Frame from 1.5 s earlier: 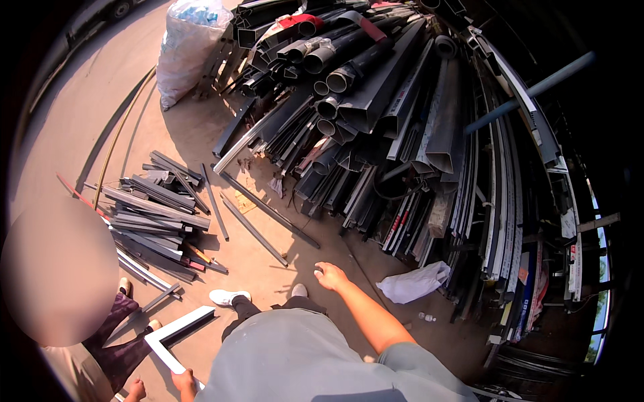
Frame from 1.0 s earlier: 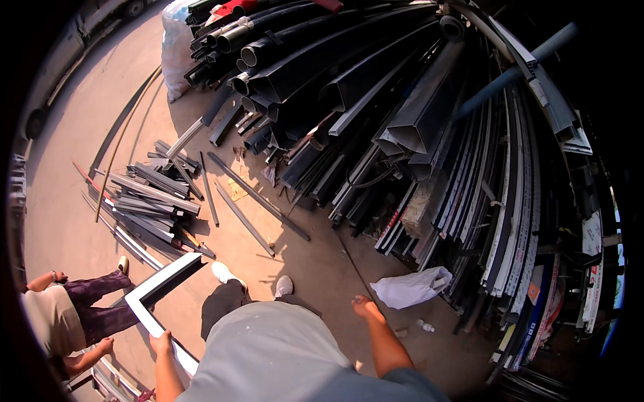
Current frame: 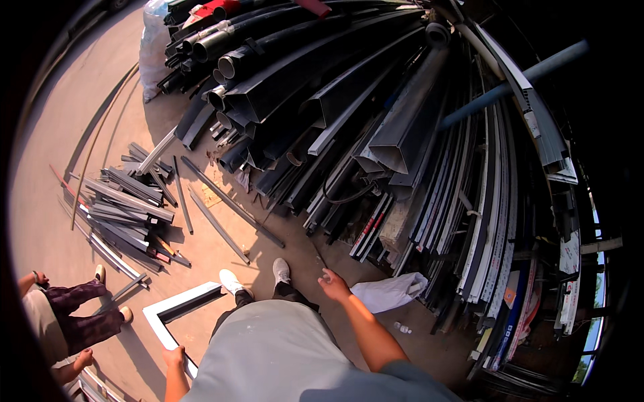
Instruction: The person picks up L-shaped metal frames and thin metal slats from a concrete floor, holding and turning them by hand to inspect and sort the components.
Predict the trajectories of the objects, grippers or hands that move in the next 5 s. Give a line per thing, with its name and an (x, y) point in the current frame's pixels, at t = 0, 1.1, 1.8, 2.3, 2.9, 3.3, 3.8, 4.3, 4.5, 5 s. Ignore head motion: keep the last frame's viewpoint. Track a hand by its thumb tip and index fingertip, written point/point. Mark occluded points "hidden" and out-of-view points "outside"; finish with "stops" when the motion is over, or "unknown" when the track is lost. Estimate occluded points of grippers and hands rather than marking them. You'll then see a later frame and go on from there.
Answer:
white L-shaped metal frame: (151, 313) (173, 348) (173, 331) (164, 318) (169, 321) (175, 339) (184, 356) (192, 372) (194, 373) (193, 366)
left hand: (182, 348)/(172, 342) (215, 376)/(200, 373) (211, 362)/(196, 356) (200, 349)/(188, 344) (206, 350)/(194, 346) (213, 358)/(204, 359) (226, 370)/(218, 372) (238, 383)/(226, 385) (239, 386)/(225, 387) (238, 384)/(211, 386)
right hand: (318, 279)/(324, 268) (358, 195)/(349, 195) (320, 222)/(326, 217) (324, 231)/(329, 225) (316, 232)/(322, 225) (307, 248)/(312, 239) (311, 262)/(316, 255) (322, 265)/(325, 260) (324, 263)/(327, 259) (330, 260)/(333, 254)

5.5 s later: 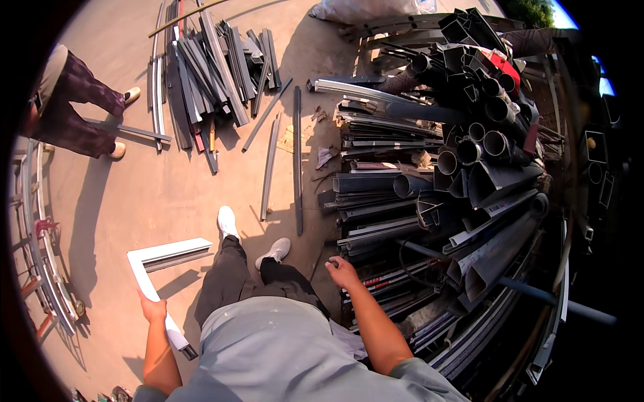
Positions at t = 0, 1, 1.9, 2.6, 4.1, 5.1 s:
white L-shaped metal frame: (135, 257) (154, 283) (156, 288) (157, 288) (170, 281) (135, 278)
left hand: (162, 302)/(136, 286) (187, 320)/(166, 312) (190, 323)/(170, 316) (190, 325)/(170, 317) (199, 314)/(177, 304) (158, 311)/(140, 301)
right hand: (325, 263)/(331, 259) (350, 167)/(356, 155) (356, 142)/(360, 133) (356, 131)/(358, 130) (288, 194)/(289, 188) (245, 168)/(252, 166)

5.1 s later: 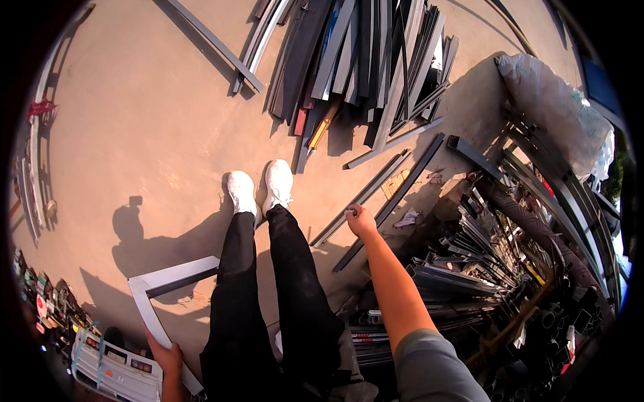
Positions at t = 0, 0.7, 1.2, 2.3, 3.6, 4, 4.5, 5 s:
white L-shaped metal frame: (138, 285) (117, 249) (113, 230) (122, 234) (141, 216) (161, 199) (175, 195) (176, 190)
thin gray metal slat: (395, 143) (395, 143) (412, 162) (402, 150) stops
left hand: (172, 346)/(145, 324) (139, 319)/(116, 288) (133, 302)/(109, 276) (141, 315)/(117, 282) (156, 288)/(133, 255) (166, 271)/(149, 238) (172, 263)/(158, 228) (177, 258)/(156, 224)
right hand: (346, 212)/(351, 209) (358, 162)/(361, 165) (392, 189)/(386, 182) (349, 179)/(353, 178) (304, 176)/(311, 172) (313, 187)/(320, 184) (359, 166)/(363, 165) (380, 149)/(382, 148)

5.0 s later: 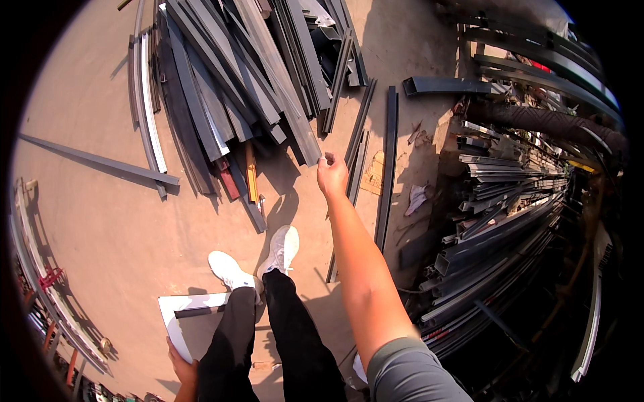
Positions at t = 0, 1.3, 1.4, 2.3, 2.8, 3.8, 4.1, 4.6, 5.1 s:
white L-shaped metal frame: (168, 305) (150, 323) (144, 331) (109, 371) (57, 342) hidden hidden hidden hidden
dark gray grooved metal slat: (339, 81) (339, 42) (356, 26) hidden hidden hidden hidden hidden hidden
left hand: (197, 358)/(166, 338) (186, 384)/(153, 362) (182, 389)/(148, 369) outside/(122, 394) (92, 378)/(74, 369) unknown
right hand: (322, 158)/(327, 155) (376, 144)/(359, 153) (383, 164)/(368, 164) unknown

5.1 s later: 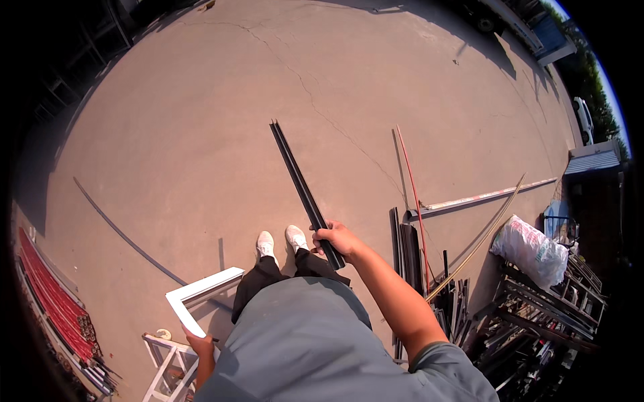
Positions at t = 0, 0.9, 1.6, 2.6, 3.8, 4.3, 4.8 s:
white L-shaped metal frame: (175, 297) (319, 147) (461, 175) (508, 176) (523, 218) (525, 253) (494, 317)
dark gray grooved metal slat: (305, 194) (375, 329) (410, 332) (445, 314) (469, 325) (395, 327) (366, 345)
left hand: (208, 335)/(183, 321) (281, 190)/(289, 154) (435, 178)/(448, 163) (495, 181)/(499, 171) (516, 205)/(522, 206) (515, 236)/(524, 239) (489, 295)/(498, 300)
right hand: (317, 237)/(314, 232) (379, 336)/(374, 336) (417, 332)/(413, 331) (454, 307)/(447, 309) (471, 302)/(473, 310) (395, 303)/(391, 306) (364, 327)/(358, 326)

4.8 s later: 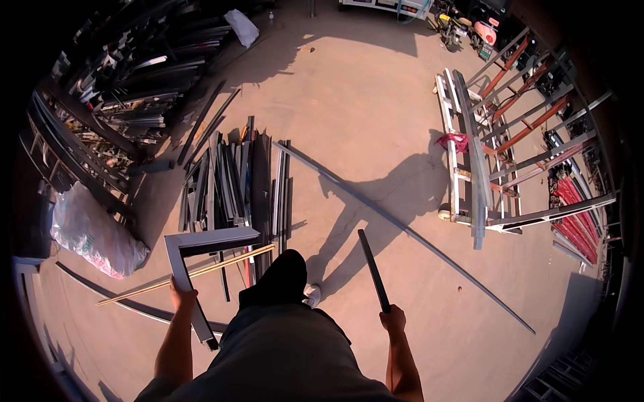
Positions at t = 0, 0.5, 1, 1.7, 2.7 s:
white L-shaped metal frame: (173, 243) (214, 191) (212, 168) (207, 172) (234, 130)
dark gray grooved metal slat: (375, 271) (396, 196) (379, 142) (353, 116) (366, 106)
left hand: (193, 292)/(171, 274) (226, 234)/(208, 217) (230, 207)/(210, 192) (243, 196)/(215, 192) (261, 158)/(236, 145)
right hand: (384, 313)/(387, 311) (405, 238)/(410, 238) (397, 172)/(401, 173) (378, 127)/(382, 127) (376, 136)/(380, 137)

